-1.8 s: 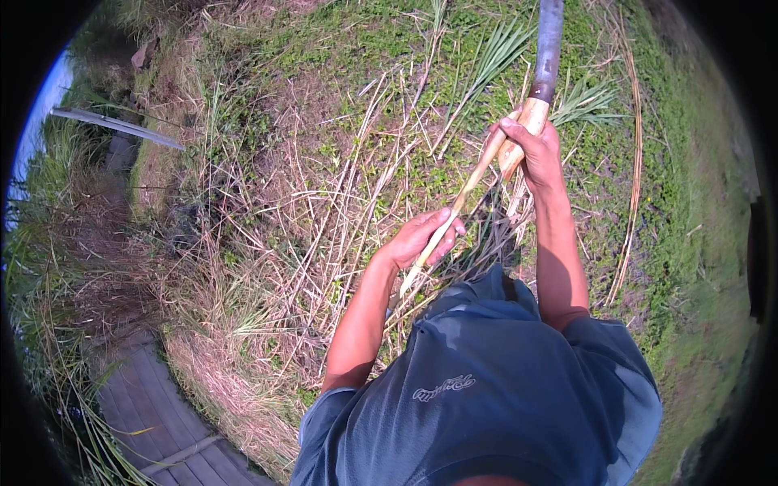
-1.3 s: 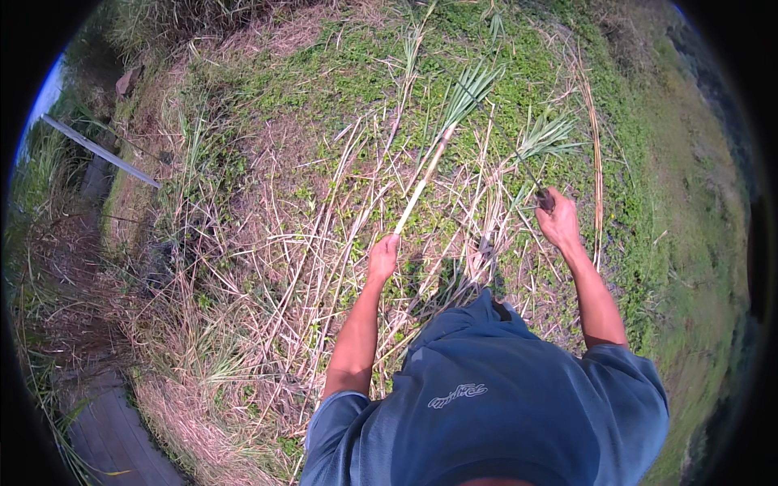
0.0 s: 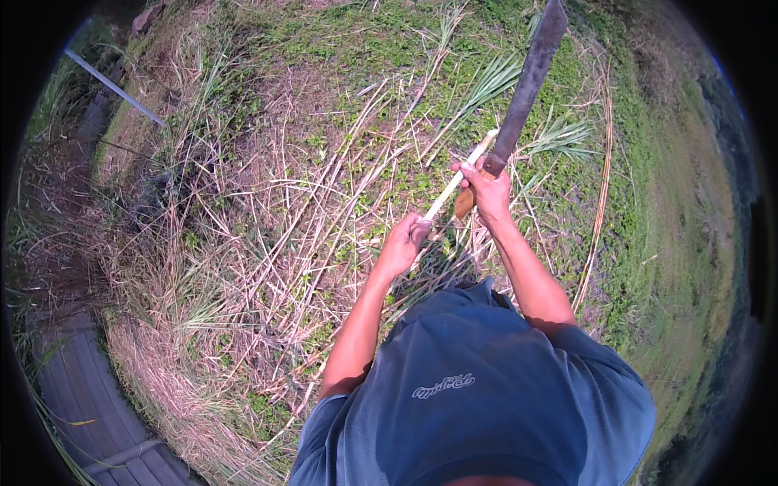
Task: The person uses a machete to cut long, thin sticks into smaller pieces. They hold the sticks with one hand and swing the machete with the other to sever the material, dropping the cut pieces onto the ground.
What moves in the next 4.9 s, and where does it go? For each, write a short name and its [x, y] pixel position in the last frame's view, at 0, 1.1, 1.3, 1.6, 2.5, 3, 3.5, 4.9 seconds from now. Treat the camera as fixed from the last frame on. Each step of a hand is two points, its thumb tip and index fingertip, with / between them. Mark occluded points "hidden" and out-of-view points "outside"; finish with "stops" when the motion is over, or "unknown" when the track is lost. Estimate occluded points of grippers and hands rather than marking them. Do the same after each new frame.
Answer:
machete with wooden handle: [520, 107] [518, 75] [527, 80] [552, 88] [636, 78] [534, 133] [506, 129] [419, 210]
long pale cane stalk: [428, 219] [392, 254] [385, 260] [397, 251] [451, 254] [462, 222] [441, 205] [460, 219]
left hand: [426, 225]/[423, 230] [382, 260]/[380, 263] [296, 277]/[308, 276] [330, 305]/[304, 298] [402, 318]/[397, 324] [417, 276]/[412, 275] [394, 281]/[389, 271] [418, 277]/[413, 280]
right hand: [465, 166]/[475, 167] [472, 122]/[482, 126] [485, 113]/[493, 118] [524, 84]/[522, 88] [609, 69]/[600, 71] [545, 195]/[543, 193] [527, 179]/[529, 189] [466, 243]/[471, 241]

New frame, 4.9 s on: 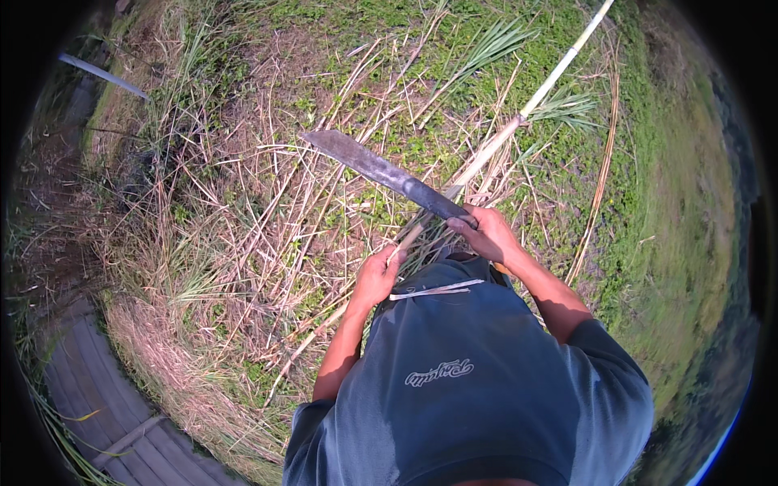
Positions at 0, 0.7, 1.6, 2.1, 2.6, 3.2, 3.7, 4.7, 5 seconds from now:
machete with wooden handle: [404, 183] [492, 101] [460, 144] [509, 95] [522, 86] [507, 95] [467, 130] [432, 146] [452, 108]
long pale cane stalk: [450, 192] [446, 196] [494, 134] [471, 183] [474, 180] [465, 183] [456, 177] stops
left hand: [403, 254]/[399, 256] [406, 249]/[400, 250] [416, 238]/[409, 244] [420, 253]/[412, 260] [419, 259]/[402, 274] [412, 264]/[393, 283] [407, 255]/[393, 271] [413, 226]/[407, 226] [416, 227]/[410, 228]
right hand: [455, 221]/[461, 217] [507, 163]/[510, 169] [493, 197]/[497, 198] [540, 162]/[544, 161] [549, 154]/[551, 155] [531, 163]/[535, 169] [510, 187]/[513, 186] [475, 192]/[481, 188] [487, 167]/[494, 173]

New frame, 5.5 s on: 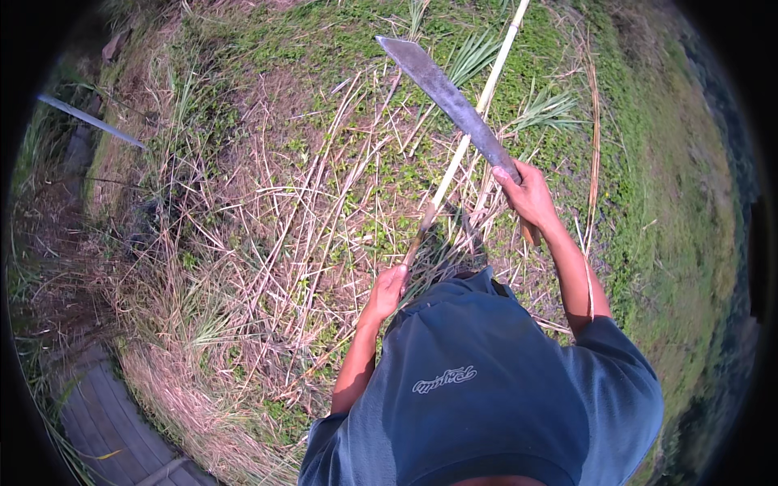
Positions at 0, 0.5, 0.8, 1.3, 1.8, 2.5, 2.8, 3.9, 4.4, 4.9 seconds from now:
machete with wooden handle: [462, 114] [399, 196] [430, 136] [503, 99] [519, 38] [493, 93] [501, 100] [391, 233] [445, 144] [416, 162]
long pale cane stalk: [438, 198] [444, 191] [442, 207] [446, 213] [433, 215] [436, 202] [443, 203] [427, 212] [434, 216] [424, 214]
left hand: [404, 265]/[403, 286] [410, 258]/[408, 279] [409, 261]/[408, 282] [408, 262]/[408, 289] [390, 325]/[389, 330] [384, 315]/[382, 317] [379, 306]/[377, 308] [381, 290]/[373, 284] [387, 298]/[382, 296] [396, 294]/[388, 299]
right hand: [495, 168]/[500, 169] [461, 219]/[469, 216] [468, 189]/[475, 190] [484, 161]/[488, 163] [494, 70]/[499, 78] [511, 140]/[512, 152] [521, 150]/[522, 163] [445, 247]/[454, 246] [484, 183]/[493, 188] [464, 192]/[474, 196]

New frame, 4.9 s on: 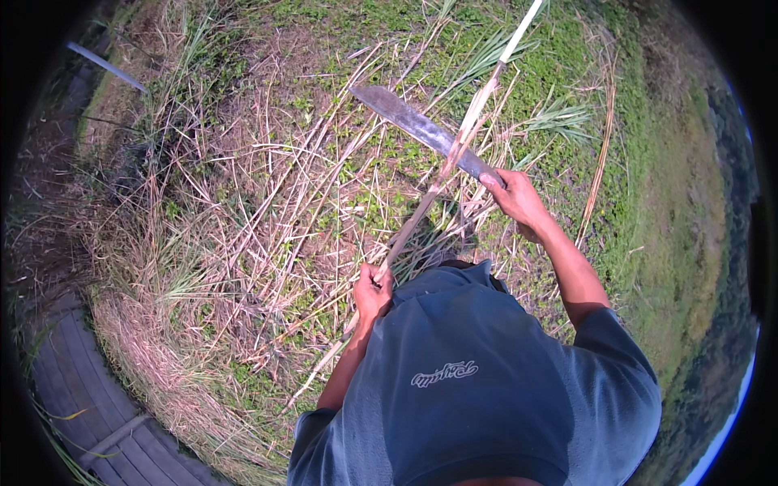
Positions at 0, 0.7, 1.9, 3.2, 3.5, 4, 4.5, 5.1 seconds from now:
machete with wooden handle: [438, 140] [442, 108] [414, 157] [440, 161] [366, 234] [340, 276] [455, 128] [423, 159]
long pale cane stalk: [432, 194] [424, 182] [436, 201] [425, 221] [415, 223] [411, 220] [417, 213] [433, 209]
left hand: [389, 271]/[380, 275] [392, 268]/[388, 267] [411, 249]/[412, 254] [390, 288]/[384, 282] [381, 290]/[375, 287] [364, 294]/[359, 301] [358, 296]/[355, 295] [378, 282]/[371, 285]
right hand: [483, 180]/[489, 187] [489, 147]/[500, 155] [467, 199]/[474, 200] [461, 215]/[469, 219] [416, 266]/[425, 265] [384, 284]/[395, 277] [475, 185]/[479, 189] [446, 218]/[451, 218]

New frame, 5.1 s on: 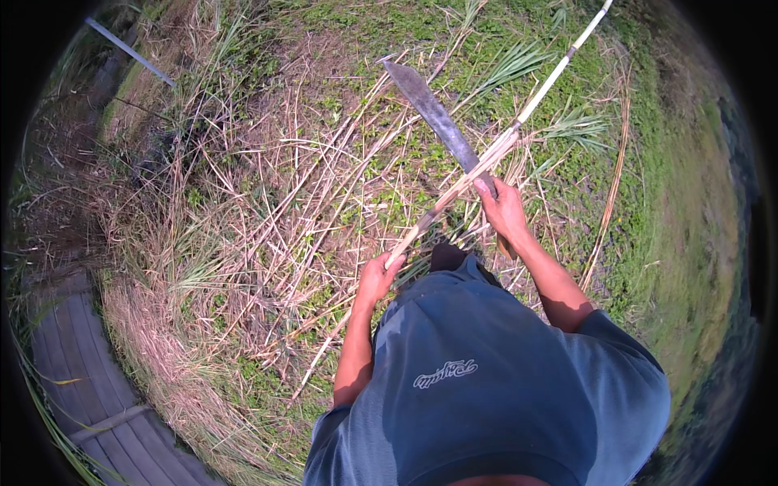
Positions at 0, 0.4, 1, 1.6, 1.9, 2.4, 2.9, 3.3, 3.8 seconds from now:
machete with wooden handle: [450, 134] [421, 154] [539, 89] [399, 198] [503, 77] [437, 123] [389, 181] [449, 85] [453, 86]
long pale cane stalk: [458, 188] [465, 177] [463, 172] [467, 178] [457, 174] [444, 169] [438, 179] [480, 113] [447, 186]
left hand: [402, 258]/[395, 264] [412, 252]/[403, 261] [411, 256]/[399, 266] [419, 252]/[409, 257] [421, 252]/[417, 258] [415, 248]/[409, 256] [414, 247]/[407, 257] [411, 245]/[416, 255] [396, 234]/[407, 250]
right hand: [473, 187]/[476, 192] [462, 196]/[469, 202] [542, 145]/[541, 149] [453, 220]/[460, 219] [521, 135]/[522, 143] [482, 168]/[491, 175] [435, 211]/[446, 205] [448, 155]/[456, 157] [451, 159]/[458, 156]

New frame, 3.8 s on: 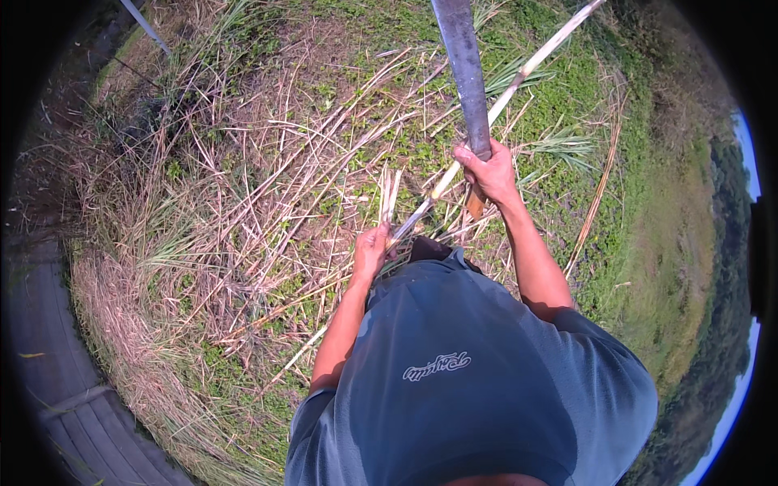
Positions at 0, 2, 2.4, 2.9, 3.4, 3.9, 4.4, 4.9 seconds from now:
machete with wooden handle: [469, 83] [527, 31] [429, 120] [402, 162] [417, 111] [350, 202] [474, 64] [365, 191]
long pale cane stalk: [447, 179] [415, 189] [417, 180] [434, 185] [420, 177] [408, 167] [416, 160] [398, 163]
left hand: [385, 223]/[394, 241] [364, 274]/[355, 279] [375, 247]/[373, 246] [393, 240]/[388, 234] [387, 252]/[377, 254] [372, 245]/[368, 253] [368, 261]/[365, 277] [373, 244]/[369, 261]
right hand: [456, 152]/[462, 151] [510, 58]/[509, 68] [465, 164]/[474, 167] [444, 195]/[454, 201] [430, 161]/[431, 169] [394, 231]/[400, 218] [488, 103]/[495, 109] [415, 210]/[425, 207]

